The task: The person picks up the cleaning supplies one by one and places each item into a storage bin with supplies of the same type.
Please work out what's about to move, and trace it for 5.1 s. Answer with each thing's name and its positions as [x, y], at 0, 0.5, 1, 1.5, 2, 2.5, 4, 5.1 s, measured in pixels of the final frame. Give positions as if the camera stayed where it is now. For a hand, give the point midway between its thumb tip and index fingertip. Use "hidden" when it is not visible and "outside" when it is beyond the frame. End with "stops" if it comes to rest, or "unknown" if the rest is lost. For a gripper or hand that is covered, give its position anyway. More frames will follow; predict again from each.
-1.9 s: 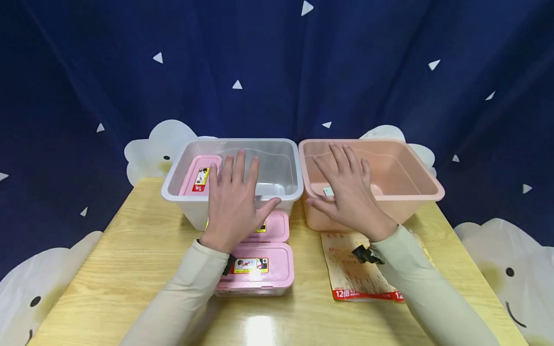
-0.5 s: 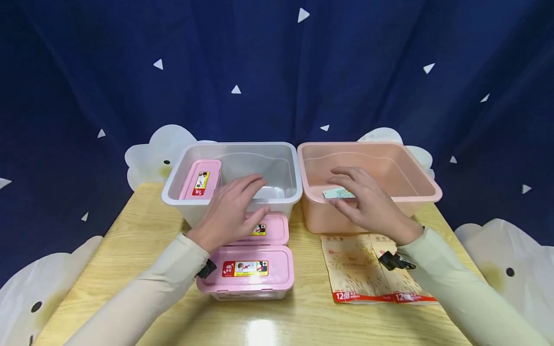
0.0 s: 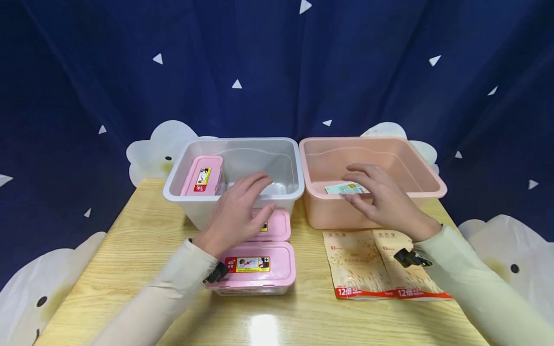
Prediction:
yellow pouch with red stripe: [409, 265] [409, 265] [409, 265] [409, 265] [409, 265] [409, 265] [413, 254] [403, 261]
left hand: [276, 193] [333, 241] [356, 249] [359, 252] [380, 251] [386, 234] [389, 233] [385, 237]
right hand: [347, 188] [385, 180] [424, 171] stops

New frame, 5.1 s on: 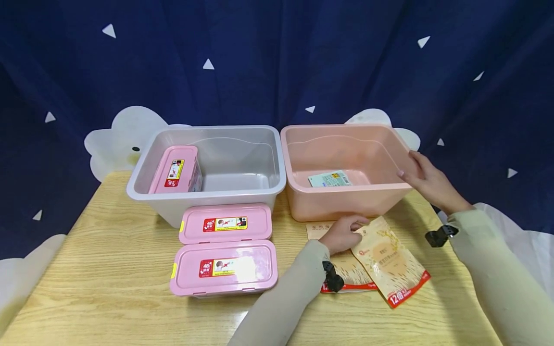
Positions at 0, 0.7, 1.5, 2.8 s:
yellow pouch with red stripe: [390, 261] [391, 264] [382, 269] [295, 213]
left hand: [369, 229] [375, 233] [378, 253] [293, 184]

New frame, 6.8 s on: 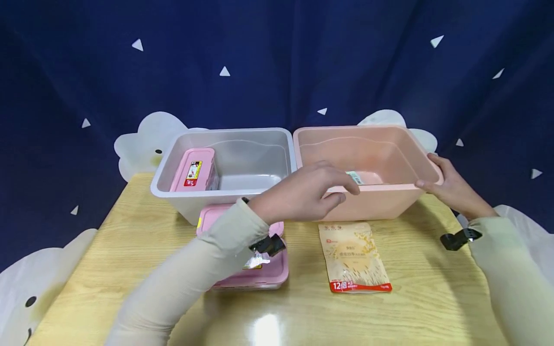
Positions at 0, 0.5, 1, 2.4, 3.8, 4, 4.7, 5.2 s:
yellow pouch with red stripe: [353, 257] [353, 257] [353, 257] [366, 282] [377, 296] [375, 296] [361, 289] [342, 285]
left hand: [353, 194] [360, 219] [356, 228] [345, 241] [359, 261] [359, 261] [368, 274] [352, 254]

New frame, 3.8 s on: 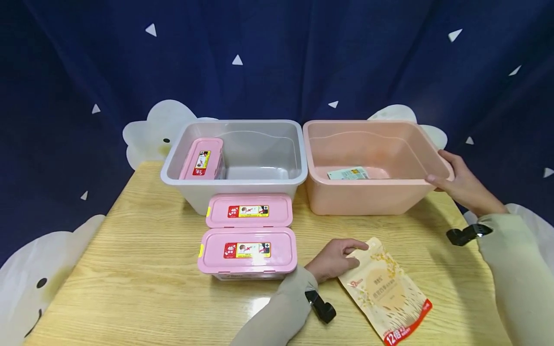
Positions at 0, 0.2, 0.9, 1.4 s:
yellow pouch with red stripe: [385, 290] [383, 290] [373, 282] [359, 278]
left hand: [366, 256] [367, 255] [379, 267] [367, 246]

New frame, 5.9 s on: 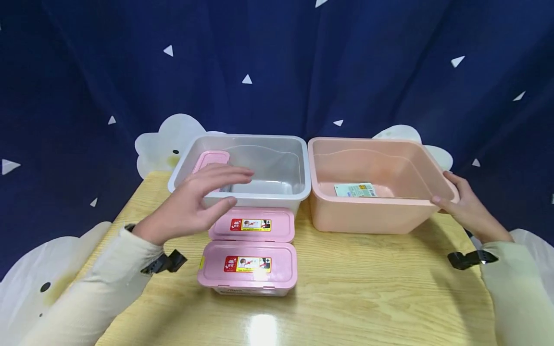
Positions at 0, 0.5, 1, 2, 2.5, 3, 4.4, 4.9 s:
left hand: [247, 189] [198, 207] [179, 207] [176, 184] [191, 173] stops
right hand: [440, 183] [442, 180] [466, 164] [329, 194] [318, 203] [312, 210] [262, 254] [257, 271]

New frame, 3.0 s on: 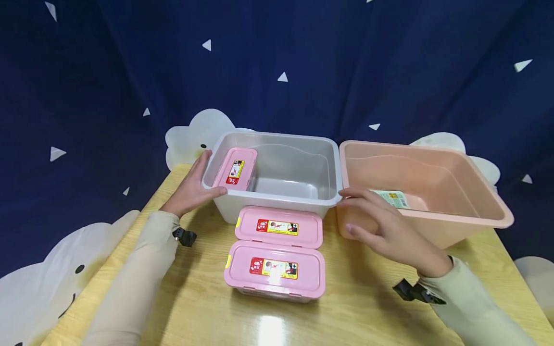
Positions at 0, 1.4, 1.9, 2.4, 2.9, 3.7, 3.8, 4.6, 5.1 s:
clear box with pink lid: [274, 271] [274, 271] [273, 271] [271, 277] [269, 277] [269, 276] [268, 276] [267, 276] [283, 283]
right hand: [344, 218] [288, 259] [282, 277] [280, 281] [275, 279] [277, 281] [277, 280] [277, 278] [293, 284]

